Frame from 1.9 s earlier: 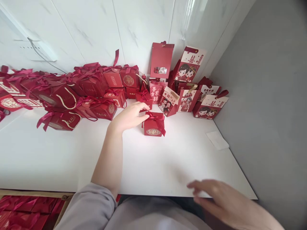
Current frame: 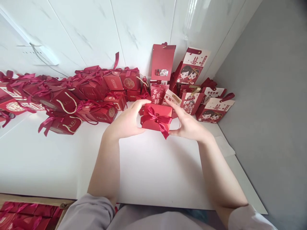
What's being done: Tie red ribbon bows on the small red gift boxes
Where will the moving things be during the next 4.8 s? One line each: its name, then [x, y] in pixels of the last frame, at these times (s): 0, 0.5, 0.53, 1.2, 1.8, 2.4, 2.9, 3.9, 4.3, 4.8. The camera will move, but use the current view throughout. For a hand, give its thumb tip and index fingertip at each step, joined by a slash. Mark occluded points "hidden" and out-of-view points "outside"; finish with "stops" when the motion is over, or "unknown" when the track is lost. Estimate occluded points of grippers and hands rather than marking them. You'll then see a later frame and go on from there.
red gift box with gold medallion and ribbon bow: [157, 118] [165, 118] [166, 118] [161, 113] [161, 112] [160, 110] [154, 113] [153, 107] [157, 114] [159, 115]
left hand: [148, 128]/[152, 103] [155, 136]/[154, 94] [155, 137]/[154, 94] [151, 106]/[156, 108] [152, 106]/[151, 103] [159, 113]/[156, 104] [151, 116]/[150, 106] [149, 102]/[145, 99] [144, 99]/[155, 110] [156, 117]/[150, 100]
right hand: [168, 132]/[167, 100] [175, 135]/[175, 99] [176, 136]/[176, 99] [175, 106]/[165, 101] [170, 113]/[172, 95] [173, 114]/[172, 96] [166, 120]/[161, 103] [160, 123]/[165, 96] [168, 115]/[166, 103] [173, 111]/[168, 106]

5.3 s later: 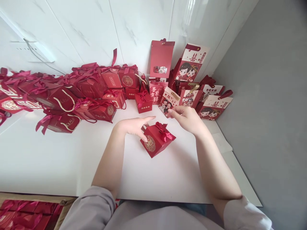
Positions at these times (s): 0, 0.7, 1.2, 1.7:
left hand: [148, 142]/[155, 116] [151, 145]/[152, 115] [155, 118]/[141, 114] [171, 145]/[158, 115]
right hand: [169, 110]/[170, 118] [163, 119]/[162, 121] [166, 118]/[164, 116] [172, 127]/[162, 118]

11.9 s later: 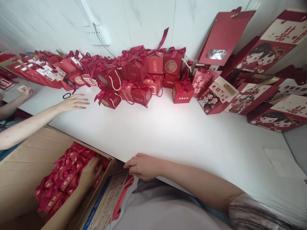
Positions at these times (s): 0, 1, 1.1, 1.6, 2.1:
small red gift box with gold lettering and ribbon bow: [183, 92] [182, 88] [182, 88] [185, 111] [181, 118]
left hand: [101, 158]/[102, 158] [179, 80]/[182, 73] [178, 82]/[182, 75] [167, 101]/[172, 97] [176, 115]/[177, 108]
right hand: [133, 174]/[132, 176] [168, 139]/[163, 135] [168, 139]/[163, 136] [182, 130]/[181, 125] [185, 129]/[193, 118]

